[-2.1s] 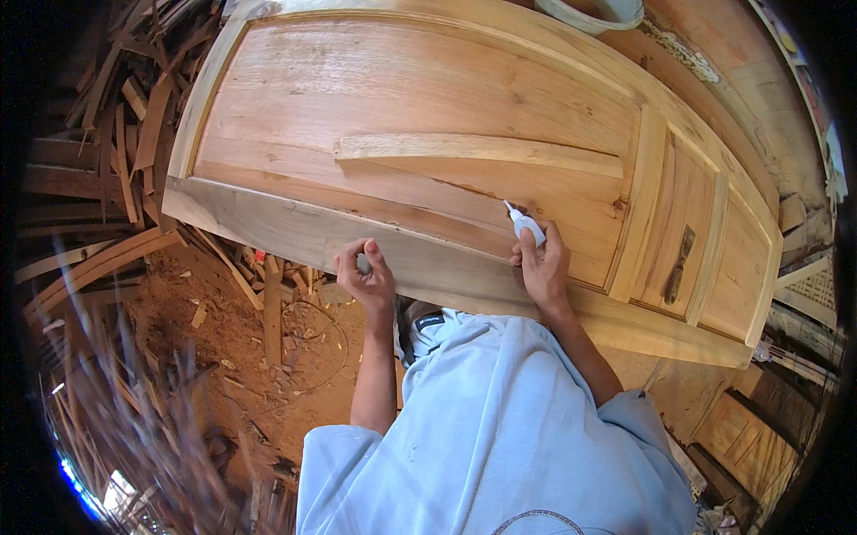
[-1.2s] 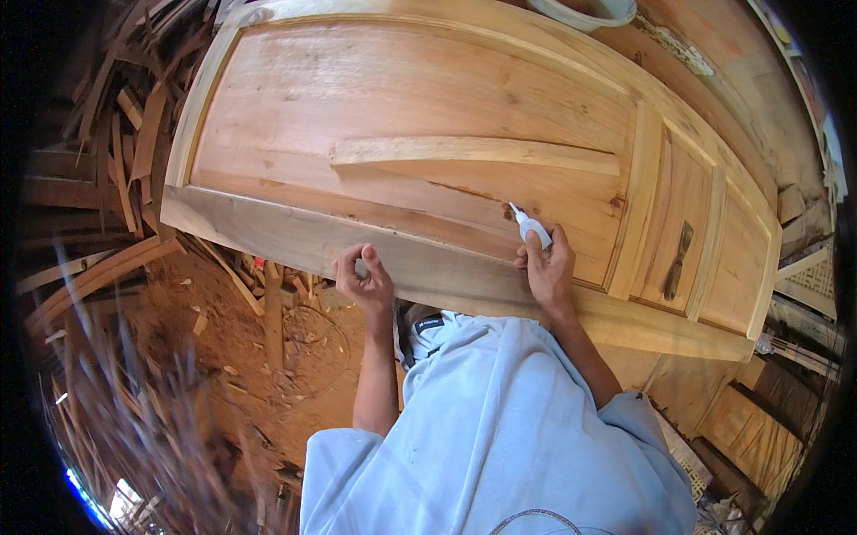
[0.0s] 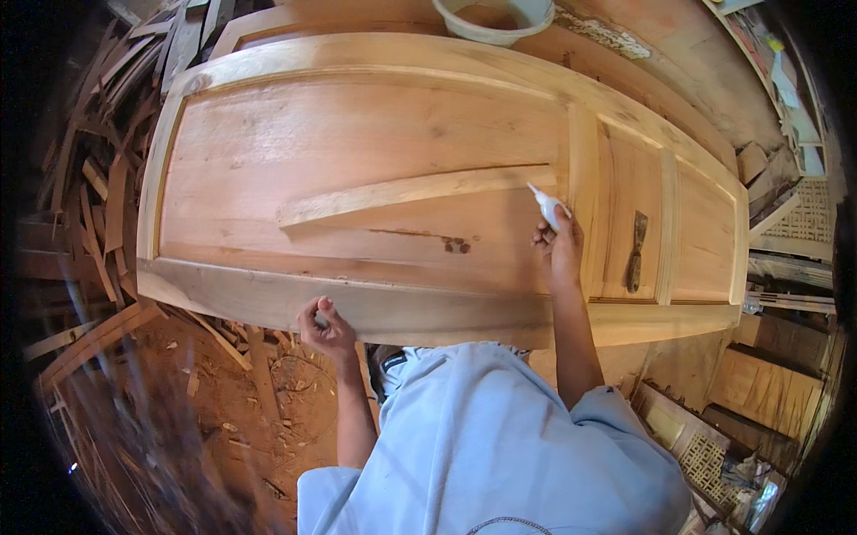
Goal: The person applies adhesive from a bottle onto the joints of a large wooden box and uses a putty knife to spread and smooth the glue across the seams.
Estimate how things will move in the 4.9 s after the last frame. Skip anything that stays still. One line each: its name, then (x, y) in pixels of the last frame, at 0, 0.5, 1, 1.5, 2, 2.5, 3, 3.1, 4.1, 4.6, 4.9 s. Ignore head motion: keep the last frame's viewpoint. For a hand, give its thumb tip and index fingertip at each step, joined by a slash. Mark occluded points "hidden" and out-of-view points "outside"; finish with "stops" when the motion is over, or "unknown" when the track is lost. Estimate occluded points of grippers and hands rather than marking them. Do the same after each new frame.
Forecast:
small white glue bottle: (550, 209) (544, 135) (539, 135) (541, 135) (542, 133) (540, 130) (540, 131) (540, 131) (561, 127) (601, 187) (556, 217)
right hand: (559, 206)/(548, 205) (545, 131)/(543, 136) (540, 131)/(540, 138) (540, 132)/(540, 137) (543, 130)/(540, 135) (539, 126)/(539, 133) (541, 128)/(540, 134) (541, 127)/(540, 134) (561, 130)/(557, 130) (607, 189)/(600, 180) (563, 221)/(561, 210)

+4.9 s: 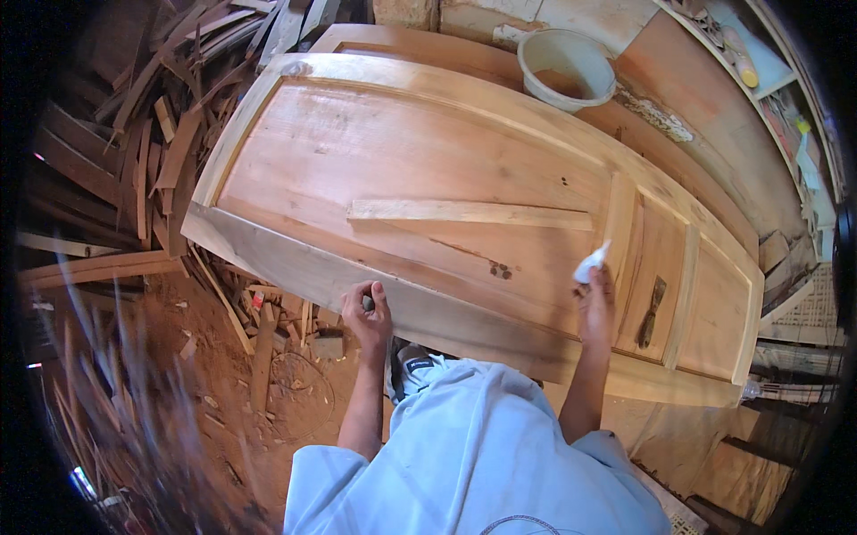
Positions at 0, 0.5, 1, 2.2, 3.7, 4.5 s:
small white glue bottle: (589, 265) (473, 313) (421, 306) (319, 282) (532, 192) (530, 192)
dark metal putty knife: (651, 313) (651, 313) (651, 313) (522, 140) (621, 321) (621, 321)
left hand: (376, 283)/(375, 287) (434, 313)/(425, 286) (423, 293)/(432, 285) (321, 274)/(327, 266) (351, 273)/(349, 267) (318, 277)/(327, 286)
right hand: (595, 269)/(594, 260) (483, 319)/(476, 306) (614, 316)/(635, 303) (520, 160)/(524, 146) (534, 190)/(531, 197) (531, 189)/(530, 196)

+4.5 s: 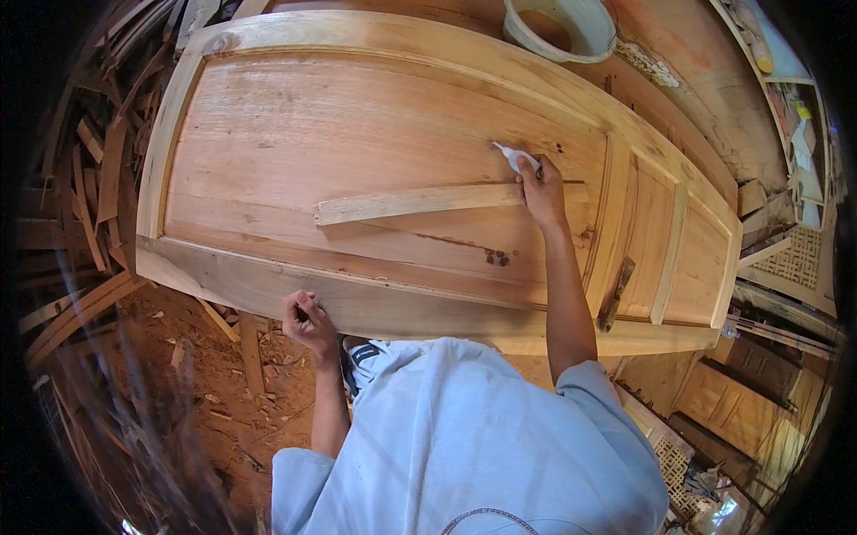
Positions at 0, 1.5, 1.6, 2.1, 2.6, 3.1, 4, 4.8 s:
small white glue bottle: (518, 159) (538, 190) (541, 208) (521, 185) (517, 186) (518, 188) (627, 252) (457, 142)
long pale wooden strip: (451, 198) (453, 196) (454, 196) (456, 205) (455, 205) (456, 204) (461, 156) (407, 151)
left hand: (297, 293)/(308, 296) (399, 222)/(395, 177) (407, 222)/(408, 181) (416, 225)/(421, 197) (419, 227)/(417, 196) (426, 225)/(427, 195) (443, 168)/(447, 138) (398, 173)/(392, 145)
right hand: (520, 157)/(518, 162) (547, 190)/(541, 196) (548, 208)/(542, 212) (521, 183)/(520, 188) (517, 181)/(517, 186) (518, 185)/(519, 188) (639, 256)/(627, 250) (467, 139)/(452, 137)

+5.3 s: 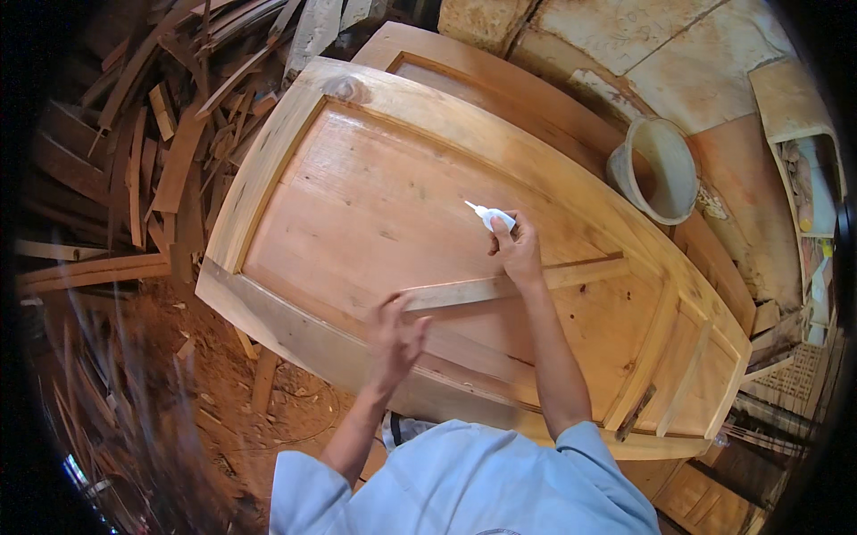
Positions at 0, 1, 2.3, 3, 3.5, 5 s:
small white glue bottle: (494, 218) (488, 213) (458, 211) stops
left hand: (427, 321)/(409, 296) (305, 329)/(283, 318) stops
right hand: (493, 217)/(492, 221) (485, 212)/(490, 218) (454, 211)/(462, 217) stops

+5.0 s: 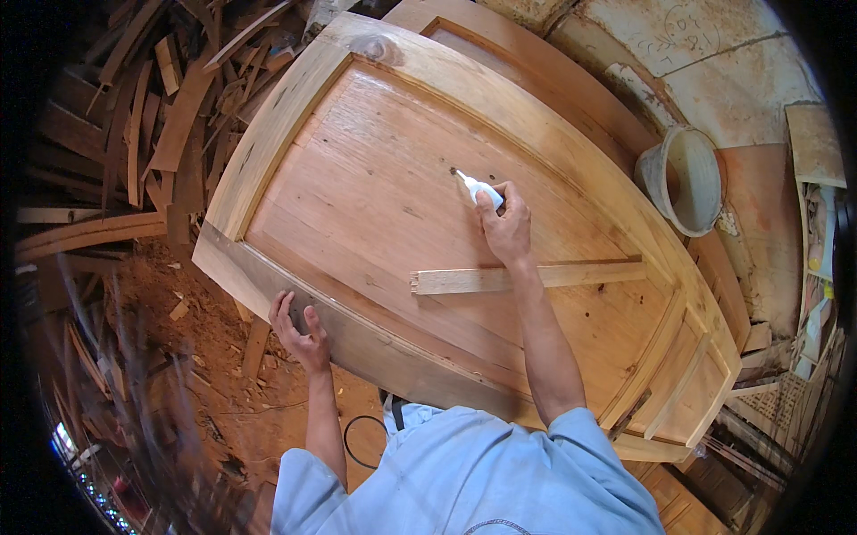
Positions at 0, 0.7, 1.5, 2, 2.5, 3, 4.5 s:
small white glue bottle: (482, 191) (499, 178) (475, 185) (467, 181) (468, 181) (484, 189) (466, 461)
left hand: (308, 306)/(291, 295) (307, 307)/(291, 295) (306, 306)/(290, 295) (306, 306)/(290, 296) (306, 306)/(290, 295) (307, 306)/(290, 295) (322, 277)/(307, 269)
right hand: (478, 192)/(487, 200) (495, 176)/(504, 186) (470, 183)/(482, 189) (463, 181)/(476, 187) (462, 179)/(475, 189) (483, 189)/(486, 194) (466, 466)/(468, 456)

